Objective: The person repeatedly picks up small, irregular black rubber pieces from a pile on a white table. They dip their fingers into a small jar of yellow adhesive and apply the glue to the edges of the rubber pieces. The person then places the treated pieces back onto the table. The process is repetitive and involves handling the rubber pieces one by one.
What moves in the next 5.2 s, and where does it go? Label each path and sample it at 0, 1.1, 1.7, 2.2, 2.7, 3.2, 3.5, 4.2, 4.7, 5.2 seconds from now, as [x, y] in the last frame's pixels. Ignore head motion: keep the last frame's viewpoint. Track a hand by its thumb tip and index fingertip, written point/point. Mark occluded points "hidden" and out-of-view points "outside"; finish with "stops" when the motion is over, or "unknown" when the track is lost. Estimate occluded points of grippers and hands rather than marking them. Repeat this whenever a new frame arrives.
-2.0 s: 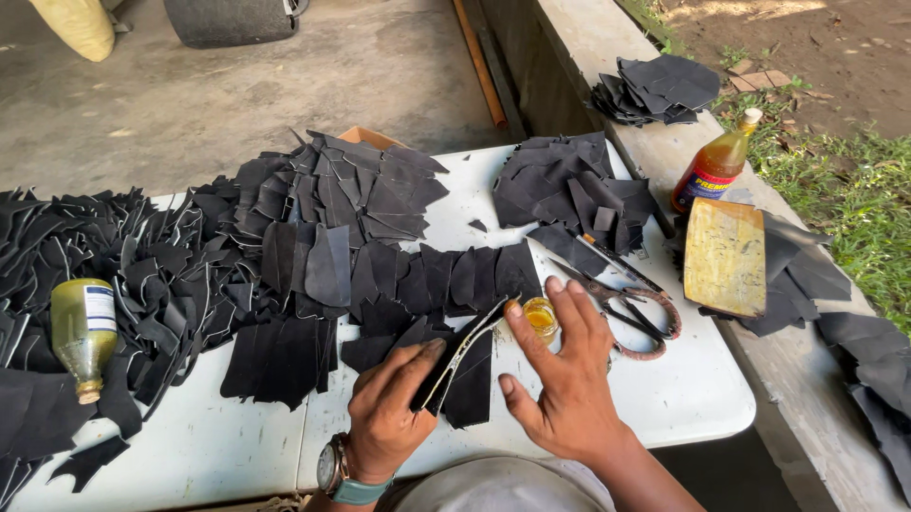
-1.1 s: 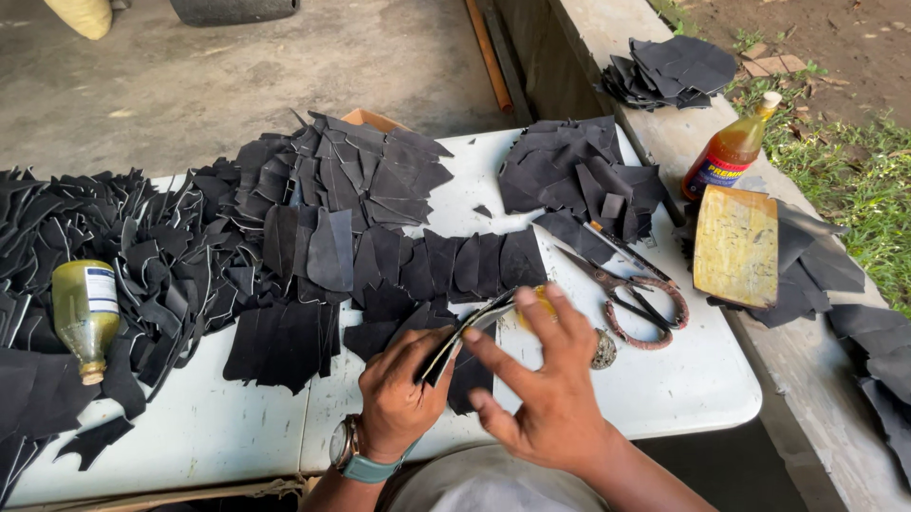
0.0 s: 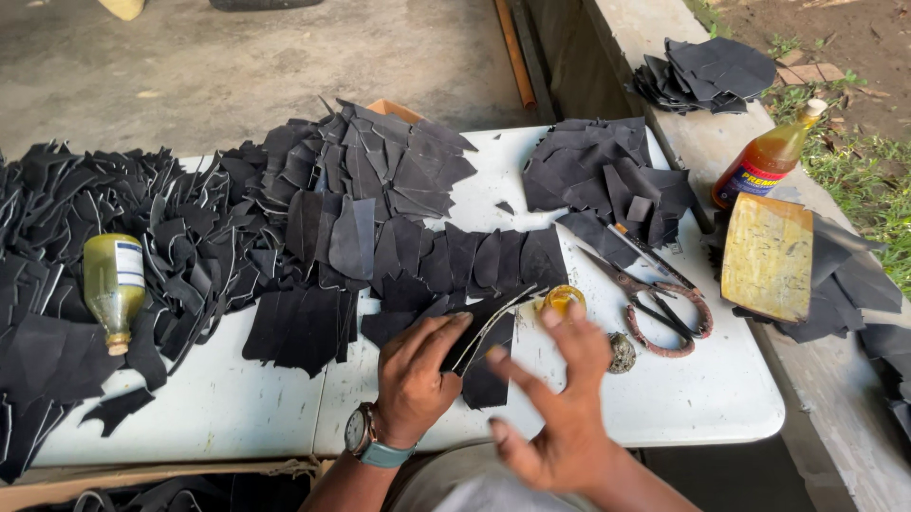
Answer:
stack of black rubber pieces: [481, 326] [485, 337] [480, 333] [478, 334] [331, 328] [358, 350] [378, 331] [340, 304] stops
fanned row of black rubber pieces: [302, 329] [302, 329] [302, 329] [302, 329] [302, 329] [302, 329] [302, 329] [302, 329] [302, 329] [262, 344]
left hand: [443, 355]/[461, 310] [456, 345]/[464, 320] [465, 336]/[461, 317] [467, 341]/[466, 321] [320, 314]/[315, 298] [357, 335]/[356, 333] [386, 315]/[393, 302] [255, 287]/[253, 277] [320, 322]/[322, 310] [344, 357]/[320, 295]
right hand: [493, 421]/[496, 353] [520, 375]/[527, 316] [527, 378]/[534, 317] [479, 403]/[480, 344] [606, 354]/[653, 288] [482, 374]/[499, 289] [459, 379]/[470, 291] [412, 371]/[387, 317] [406, 375]/[385, 300] [404, 377]/[389, 289]

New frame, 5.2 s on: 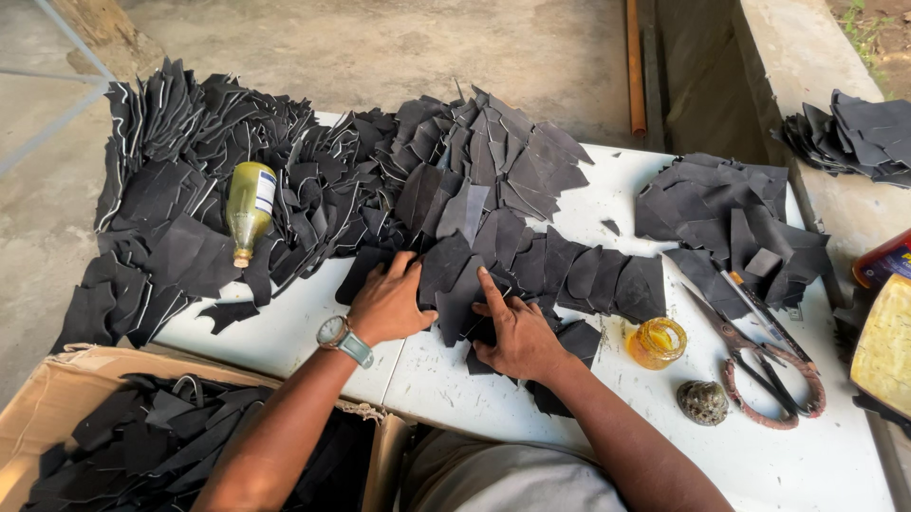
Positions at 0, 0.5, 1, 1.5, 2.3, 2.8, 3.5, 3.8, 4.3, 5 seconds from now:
stack of black rubber pieces: hidden hidden hidden hidden [335, 299] [335, 299] [334, 299] [291, 272] [490, 333] [582, 333]
fanned row of black rubber pieces: [379, 282] [374, 273] [382, 263] [383, 263] [375, 310] stops
left hand: [432, 317]/[423, 256] [439, 336]/[420, 263] [415, 300]/[415, 273] [412, 303]/[409, 281] [390, 351]/[374, 286] [384, 322]/[362, 312] [386, 313]/[372, 303] [289, 286]/[285, 283] [480, 301]/[482, 289] [549, 311]/[540, 306]
right hand: [480, 349]/[488, 266] [481, 348]/[488, 267] [481, 344]/[485, 266] [485, 344]/[485, 265] [486, 347]/[484, 273] [486, 343]/[482, 273] [486, 345]/[480, 275] [484, 345]/[477, 276] [507, 340]/[540, 248] [598, 338]/[645, 276]

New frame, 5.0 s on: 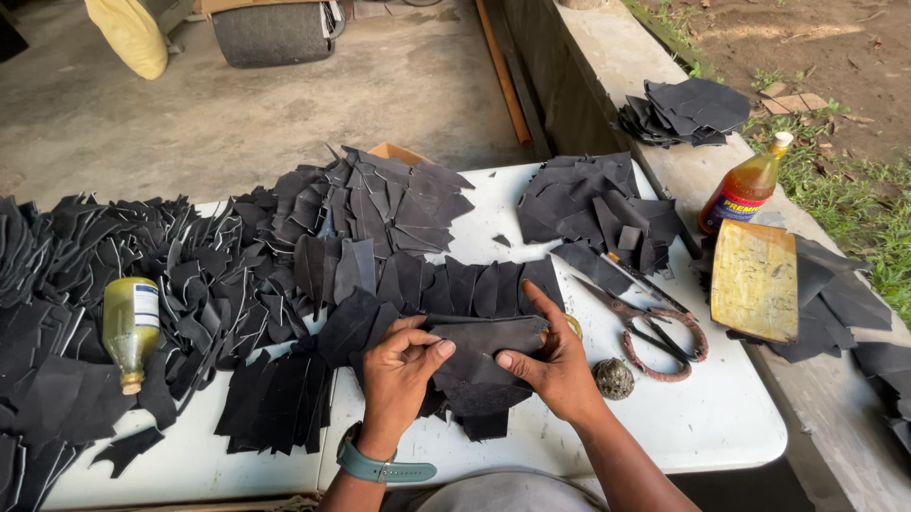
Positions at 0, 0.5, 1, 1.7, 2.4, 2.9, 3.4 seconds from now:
stack of black rubber pieces: [481, 358] [478, 362] [477, 363] [474, 361] [470, 356] [463, 355] [480, 371]
left hand: [449, 345]/[441, 342] [447, 351]/[439, 354] [446, 361]/[432, 369] [459, 359]/[465, 348] [445, 352]/[443, 331] [438, 349]/[435, 349] [460, 365]/[451, 348]
right hand: [496, 358]/[525, 285] [499, 358]/[519, 291] [502, 360]/[522, 289] [505, 351]/[524, 288] [518, 342]/[554, 287] [509, 352]/[550, 295] [516, 353]/[547, 284]

